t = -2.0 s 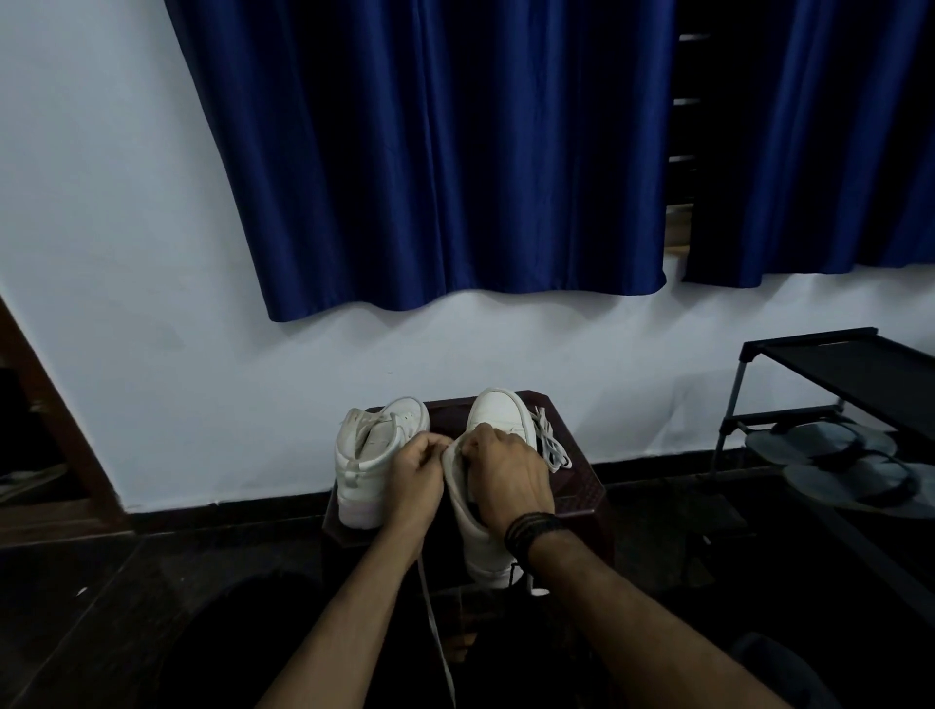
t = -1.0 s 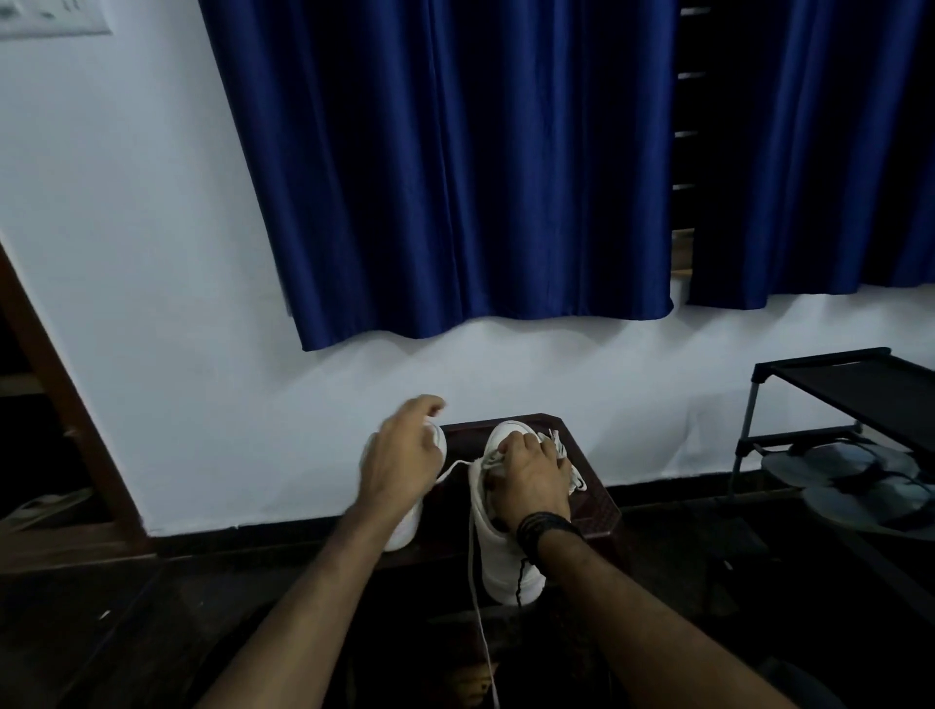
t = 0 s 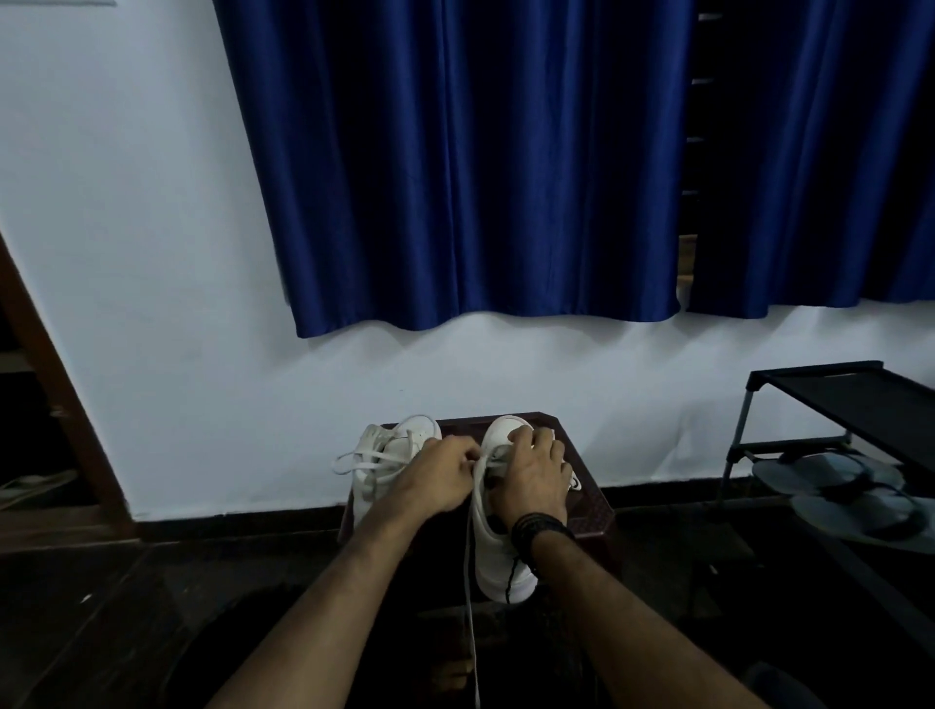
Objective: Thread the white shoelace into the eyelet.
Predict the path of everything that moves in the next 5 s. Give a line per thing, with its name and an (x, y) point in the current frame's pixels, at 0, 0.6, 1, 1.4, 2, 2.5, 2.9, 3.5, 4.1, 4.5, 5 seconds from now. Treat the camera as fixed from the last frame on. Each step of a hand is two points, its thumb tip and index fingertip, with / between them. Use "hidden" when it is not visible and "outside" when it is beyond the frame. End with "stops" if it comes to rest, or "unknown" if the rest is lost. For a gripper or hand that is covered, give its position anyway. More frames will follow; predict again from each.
white shoelace: (470, 462) (456, 457) (495, 460) (495, 460) (476, 458) (468, 461) (455, 472) (472, 459) (471, 465) (466, 463) (464, 437)
left hand: (465, 463)/(481, 460) (387, 426)/(385, 424) (478, 484)/(475, 482) (477, 479)/(472, 461) (483, 458)/(467, 480) (455, 492)/(458, 489) (458, 468)/(462, 473) (479, 447)/(473, 460) (461, 461)/(468, 468) (469, 454)/(466, 439) (483, 450)/(472, 426)
right hand: (498, 468)/(516, 442) (502, 472)/(520, 439) (525, 478)/(547, 447) (525, 464)/(557, 449) (522, 454)/(536, 444) (526, 460)/(526, 458) (528, 462)/(525, 452) (529, 467)/(528, 458) (532, 478)/(532, 465) (523, 488)/(511, 446) (479, 440)/(478, 443)

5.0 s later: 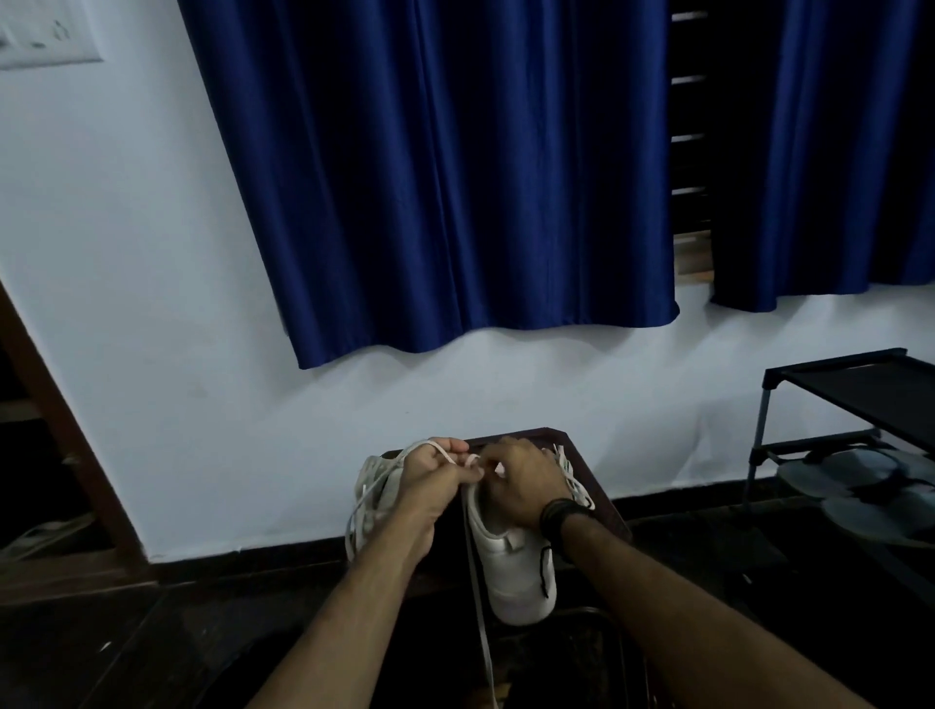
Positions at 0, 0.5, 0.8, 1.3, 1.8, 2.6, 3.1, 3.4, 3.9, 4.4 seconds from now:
white shoelace: (466, 465) (497, 441) (531, 410) (515, 368) (455, 413) (472, 455) (510, 473) (511, 473) (517, 482) (519, 483)
left hand: (485, 479)/(472, 454) (469, 495)/(453, 494) (474, 484)/(427, 486) (485, 366)/(504, 399) (358, 391)/(376, 393) (471, 442)/(472, 459) (490, 472)/(500, 467) (497, 463)/(497, 468) (512, 475)/(509, 472) (507, 477)/(507, 481)
right hand: (482, 468)/(481, 471) (579, 304)/(561, 337) (576, 310)/(573, 328) (567, 341)/(547, 331) (569, 442)/(563, 471) (522, 451)/(534, 458) (522, 479)/(525, 483) (531, 480)/(525, 480) (539, 481)/(529, 499) (539, 481)/(526, 486)

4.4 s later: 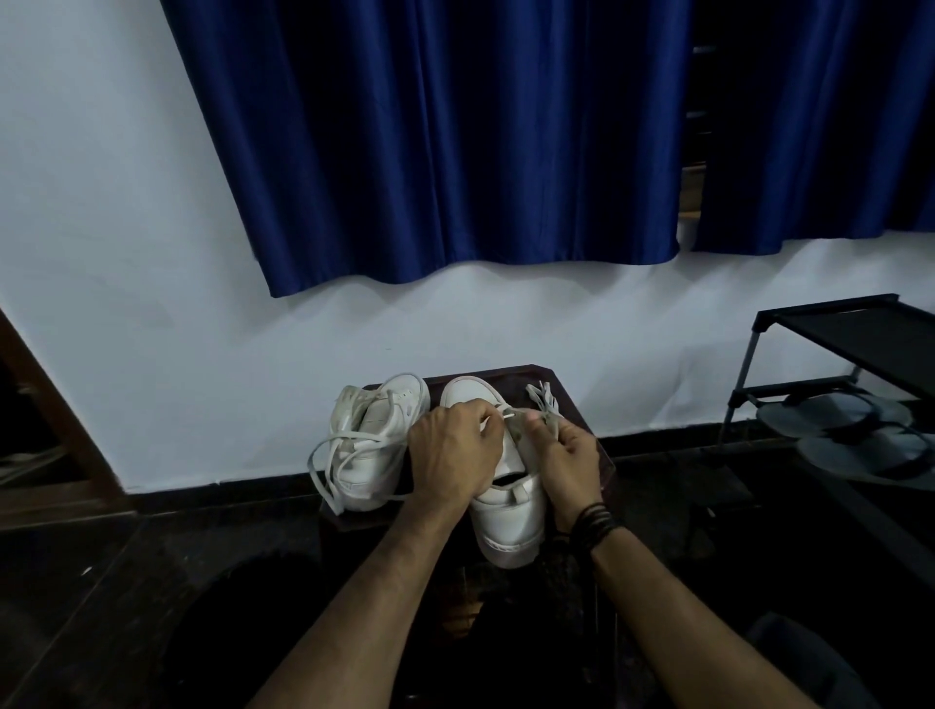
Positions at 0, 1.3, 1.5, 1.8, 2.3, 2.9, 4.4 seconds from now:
white sneaker: (504, 475) (507, 474) (508, 475) (510, 474) (499, 472) (506, 474) (499, 455)
white shoelace: (505, 414) (554, 406) (551, 422) (556, 460) (533, 396) (540, 431) (485, 407)
left hand: (493, 407)/(493, 411) (502, 421)/(484, 409) (502, 420)/(481, 411) (500, 422)/(480, 416) (475, 428)/(447, 412) (478, 435)/(450, 405) (465, 428)/(439, 400)
right hand: (527, 411)/(512, 417) (646, 345)/(648, 338) (647, 371)/(639, 382) (555, 422)/(562, 436) (578, 375)/(564, 390) (563, 455)/(582, 465) (524, 389)/(528, 422)

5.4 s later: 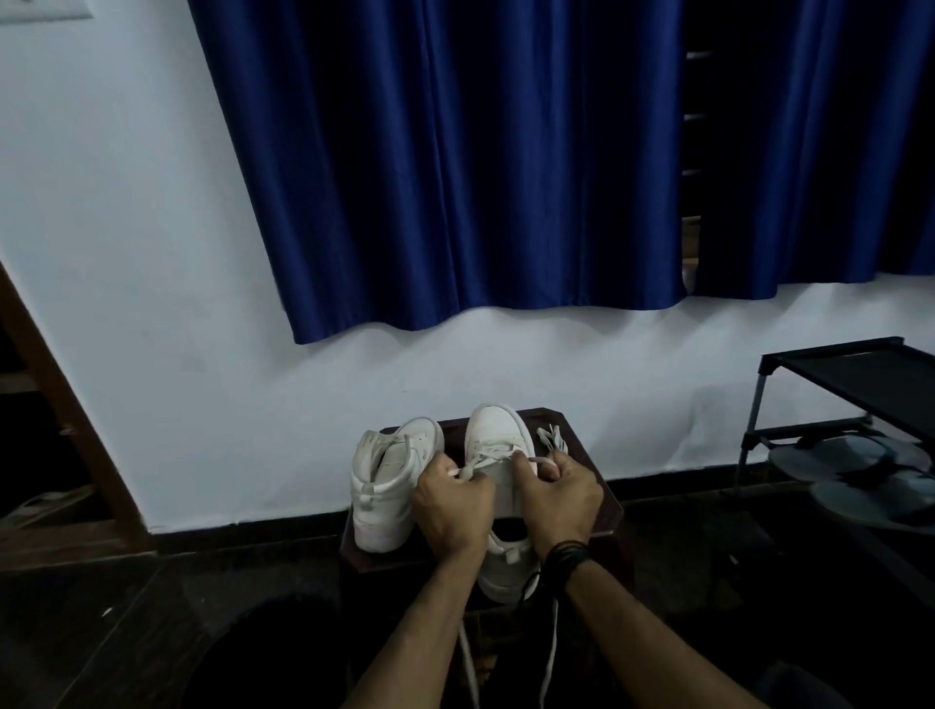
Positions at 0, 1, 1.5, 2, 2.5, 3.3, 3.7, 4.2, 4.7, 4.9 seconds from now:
white shoelace: (494, 456) (501, 456) (503, 459) (495, 456) (505, 457) (497, 457) (458, 446) (472, 413) (477, 393) (485, 391)
left hand: (471, 479)/(462, 485) (469, 459)/(460, 448) (464, 463)/(457, 472) (463, 462)/(454, 458) (463, 465)/(448, 467) (463, 476)/(451, 474) (463, 429)/(433, 421) (478, 367)/(467, 384) (476, 346)/(483, 342) (474, 335)/(483, 331)
right hand: (518, 449)/(535, 484) (498, 459)/(541, 477) (525, 472)/(540, 494) (531, 475)/(530, 464) (525, 466)/(551, 468) (536, 468)/(537, 463) (533, 465)/(541, 446) (527, 485)/(517, 452) (511, 433)/(510, 437) (502, 409)/(472, 438)

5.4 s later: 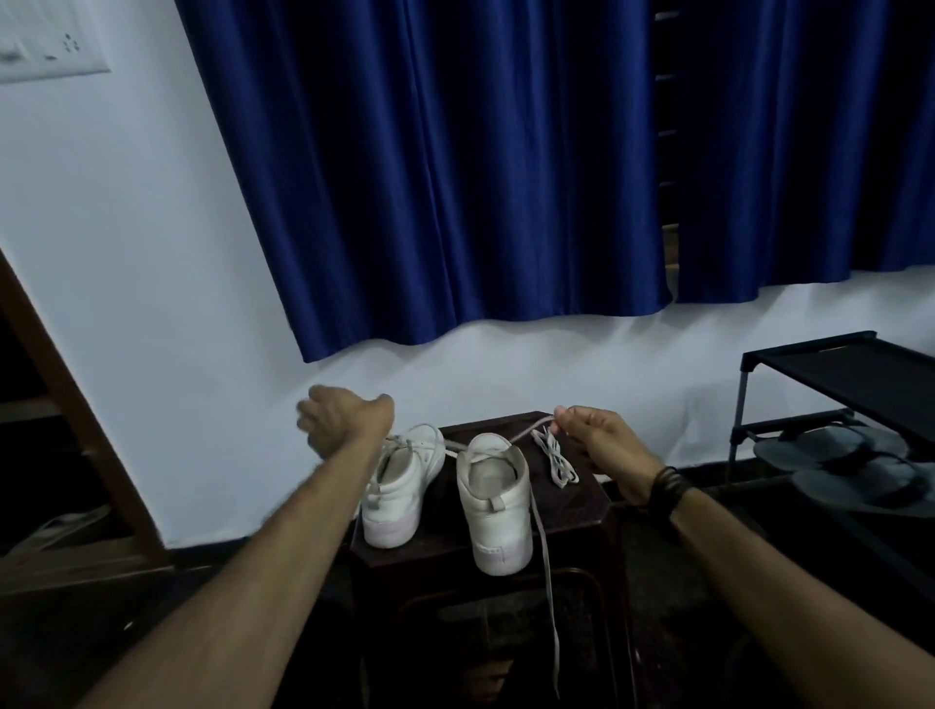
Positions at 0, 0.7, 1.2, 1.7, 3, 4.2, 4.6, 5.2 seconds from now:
white shoelace: (526, 431) (476, 434) (503, 438) (505, 449) (514, 441) (507, 457) stops
left hand: (377, 406)/(344, 403) (461, 399)/(464, 426) (490, 416)/(483, 426) (494, 445)/(480, 454) (497, 446)/(500, 442) (494, 457)/(492, 461) (497, 459)/(493, 465) (497, 455)/(496, 457)
right hand: (555, 407)/(553, 435) (508, 455)/(513, 459) (544, 447)/(536, 453) (532, 463)/(518, 463) (519, 461)/(513, 464) stops

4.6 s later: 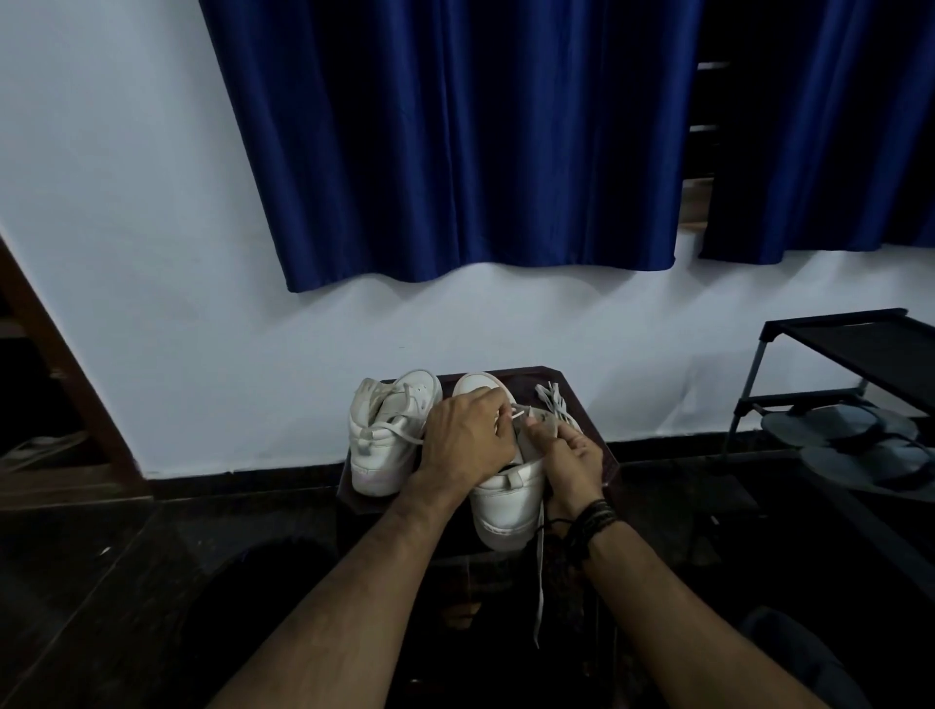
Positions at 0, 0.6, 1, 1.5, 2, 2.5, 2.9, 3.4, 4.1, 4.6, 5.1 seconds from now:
white shoelace: (516, 414) (516, 416) (515, 419) (516, 418) (516, 412) (526, 407) (531, 405) (553, 409) (574, 432) (554, 404) (567, 447)
left hand: (504, 411)/(499, 416) (505, 406)/(503, 408) (510, 403)/(506, 404) (511, 404)/(507, 405) (509, 406)/(504, 409) (508, 402)/(494, 405) (507, 416)/(497, 423) (518, 409)/(500, 421) (515, 410)/(494, 413) (519, 409)/(490, 399) (522, 408)/(482, 387)
right hand: (520, 421)/(520, 421) (522, 418)/(519, 413) (521, 416)/(518, 412) (517, 418)/(517, 417) (528, 400)/(513, 412) (516, 414)/(510, 419) (533, 409)/(529, 419) (585, 398)/(571, 409) (634, 429)/(632, 431) (572, 413)/(558, 416) (593, 445)/(589, 463)

